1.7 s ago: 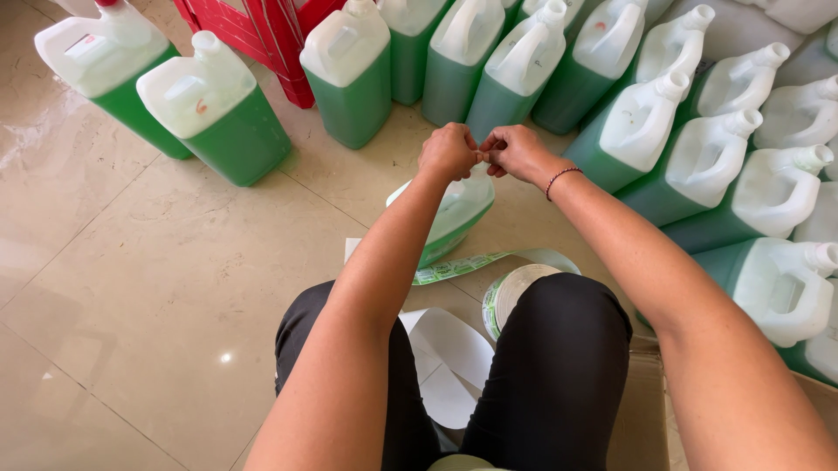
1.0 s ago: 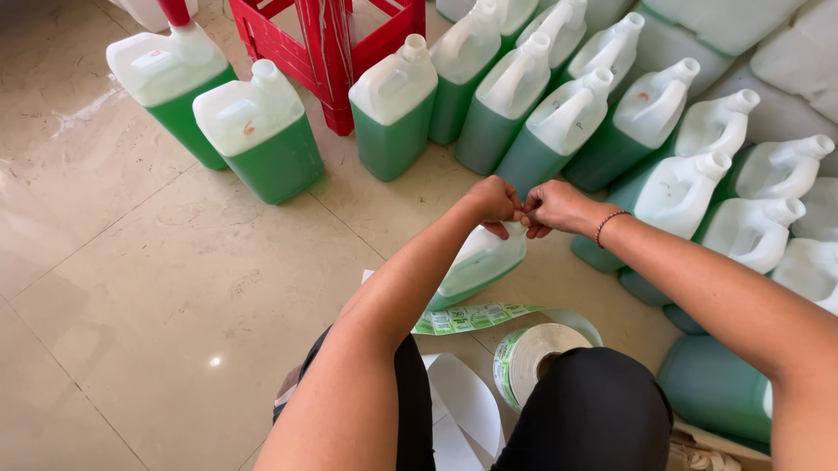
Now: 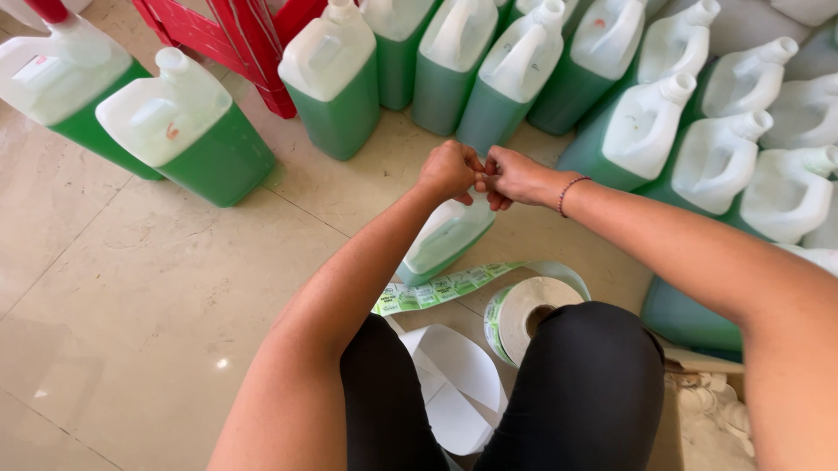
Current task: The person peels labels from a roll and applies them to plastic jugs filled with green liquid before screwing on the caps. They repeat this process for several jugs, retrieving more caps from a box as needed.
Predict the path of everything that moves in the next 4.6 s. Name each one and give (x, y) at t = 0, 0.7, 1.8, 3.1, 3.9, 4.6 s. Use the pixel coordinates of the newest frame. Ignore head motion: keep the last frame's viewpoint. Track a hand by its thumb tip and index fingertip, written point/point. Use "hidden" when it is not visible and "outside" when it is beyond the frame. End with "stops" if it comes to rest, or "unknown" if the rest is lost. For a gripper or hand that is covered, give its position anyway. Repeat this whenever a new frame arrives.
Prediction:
plastic jug of green liquid: (448, 233) (446, 237) (445, 240) (447, 238) (439, 246) (446, 253)
small translucent inner plug: (482, 175) hidden hidden hidden hidden (477, 214)
left hand: (480, 181)/(479, 176) (469, 176)/(474, 175) (477, 184)/(471, 176) (471, 182)/(476, 178) (463, 192)/(465, 186) (478, 210)/(481, 205)
right hand: (475, 182)/(490, 177) (486, 189)/(483, 188) (469, 180)/(470, 163) (483, 186)/(487, 188) (478, 194)/(476, 189) (494, 218)/(488, 210)

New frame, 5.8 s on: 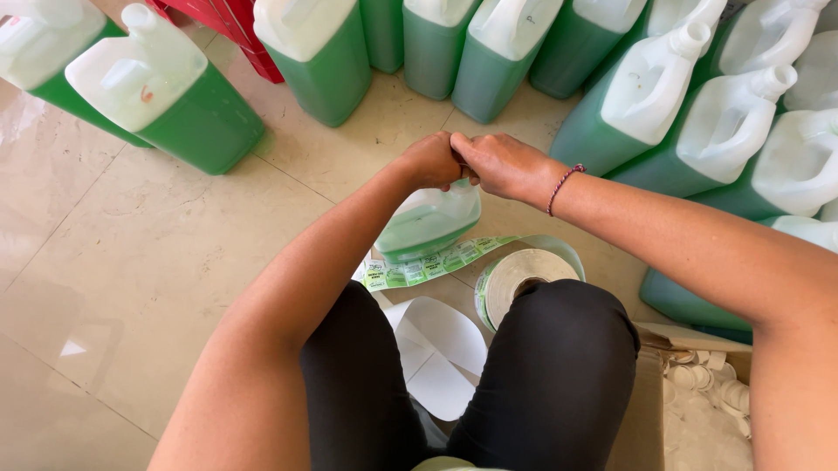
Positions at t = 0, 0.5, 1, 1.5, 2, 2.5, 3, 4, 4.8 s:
plastic jug of green liquid: (427, 218) (426, 242) stops
left hand: (470, 173)/(464, 177) (458, 171)/(459, 164) (447, 165)/(458, 153) (457, 159)/(454, 161) (456, 155)/(450, 158) (450, 163)/(447, 162) (449, 164)/(446, 156) (452, 164)/(451, 151) (445, 174)/(453, 159)
right hand: (477, 169)/(466, 151) (476, 184)/(468, 167) (474, 166)/(474, 157) (471, 177)/(477, 168) (472, 175)/(468, 166) (470, 176)/(470, 172) (469, 172)/(470, 169) (468, 163)/(466, 163) (466, 176)/(460, 169)

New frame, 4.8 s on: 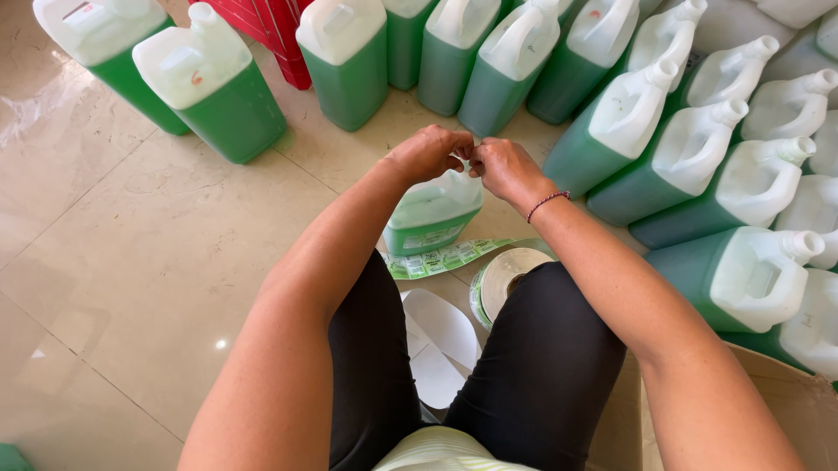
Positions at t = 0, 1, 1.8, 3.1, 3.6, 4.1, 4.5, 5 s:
plastic jug of green liquid: (432, 213) (432, 213) (432, 213) (432, 213) (432, 213) (431, 208) (430, 192) (433, 191)
left hand: (459, 166)/(466, 153) (451, 167)/(461, 170) (468, 164)/(472, 169) (464, 174)/(456, 164) (465, 174)/(461, 164) (470, 180)/(453, 165) (474, 172)/(470, 160) (475, 172)/(468, 160)
right hand: (477, 170)/(472, 164) (477, 172)/(477, 168) (481, 176)/(483, 164) (479, 172)/(470, 151) (478, 166)/(476, 159) (480, 169)/(487, 170) (490, 170)/(497, 168) (488, 173)/(485, 163)

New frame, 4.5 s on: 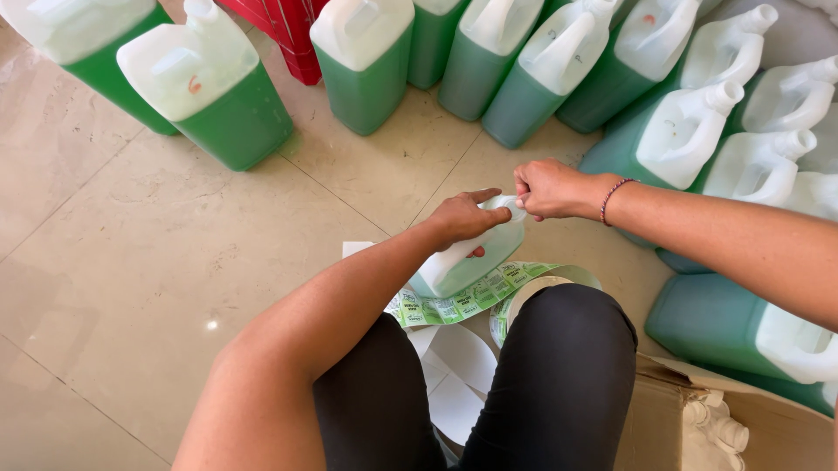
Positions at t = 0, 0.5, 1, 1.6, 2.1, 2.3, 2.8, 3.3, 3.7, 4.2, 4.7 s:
small translucent inner plug: (516, 205) (506, 202) (507, 204) (508, 206) (501, 201) (505, 207) (501, 206) (499, 207) (490, 202) (478, 197) (478, 197)
left hand: (509, 213)/(499, 192) (509, 212)/(496, 192) (510, 208)/(494, 193) (508, 217)/(499, 194) (502, 212)/(494, 191) (506, 219)/(498, 198) (488, 207)/(489, 190) (506, 226)/(509, 197) (493, 226)/(504, 184) (708, 340)/(737, 341) (683, 419)/(681, 411)
right hand: (520, 204)/(528, 201) (518, 206)/(515, 194) (510, 207)/(504, 193) (512, 205)/(519, 201) (508, 195)/(514, 201) (508, 201)/(518, 207) (511, 193)/(515, 204) (513, 205)/(510, 214) (530, 203)/(526, 200) outside (699, 391)/(690, 378)

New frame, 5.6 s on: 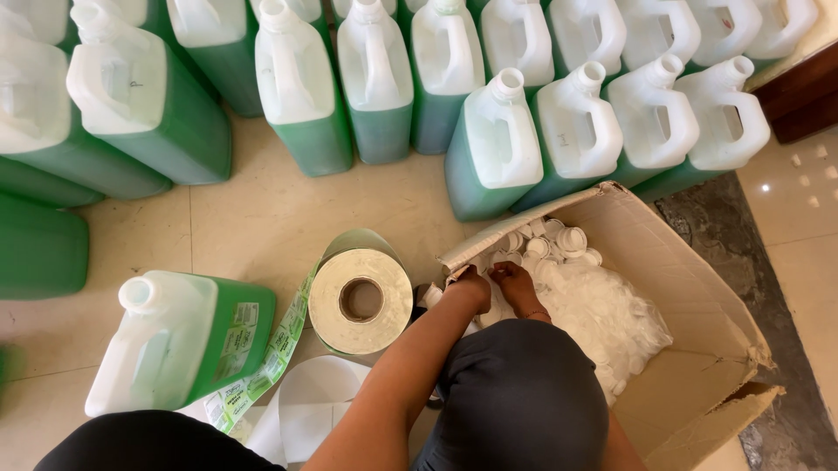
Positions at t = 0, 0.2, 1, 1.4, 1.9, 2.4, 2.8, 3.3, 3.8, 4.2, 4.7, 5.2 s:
white screw cap: hidden hidden (117, 281) (123, 286) (118, 305) (111, 309) (115, 306) (105, 310) (127, 300) (125, 309) (98, 318) (124, 302)
left hand: (483, 299)/(481, 276) (503, 283)/(496, 247) (145, 306)/(79, 278) (147, 313)/(105, 289) (158, 326)/(125, 304) (167, 319)/(128, 294) (157, 327)/(121, 299) (162, 323)/(122, 294) (174, 319)/(133, 287) stops
right hand: (493, 271)/(495, 268) (513, 258)/(505, 258) (128, 292)/(116, 252) (120, 287)/(113, 269) (135, 318)/(98, 300) (110, 341)/(107, 295) (111, 336)/(106, 294) (85, 334)/(102, 296) (127, 325)/(143, 278) (143, 316)/(102, 308) (61, 338)/(103, 299) (121, 325)/(117, 287)

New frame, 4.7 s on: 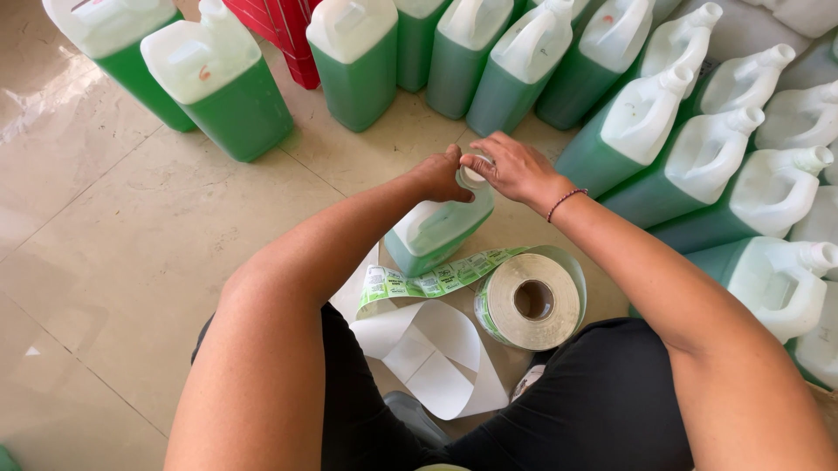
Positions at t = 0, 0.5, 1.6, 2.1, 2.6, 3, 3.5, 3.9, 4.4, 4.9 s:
plastic jug of green liquid: (439, 225) (438, 225) (435, 223) (435, 225) (436, 232) (438, 234) (440, 232) (425, 237) (444, 225) (439, 232)
left hand: (469, 203)/(457, 163) (469, 203)/(457, 161) (467, 200)/(456, 157) (466, 201)/(457, 160) (500, 166)/(488, 168) (487, 193)/(502, 200) (501, 181)/(500, 182) (472, 197)/(502, 169) (462, 218)/(445, 208) (455, 216)/(443, 216)
right hand: (462, 163)/(476, 158) (464, 182)/(475, 157) (457, 173)/(485, 154) (460, 163)/(491, 160) (458, 229)/(469, 220) (429, 242)/(428, 203) (430, 237)/(434, 223) (438, 218)/(426, 203) (474, 185)/(470, 161) (460, 173)/(478, 158)

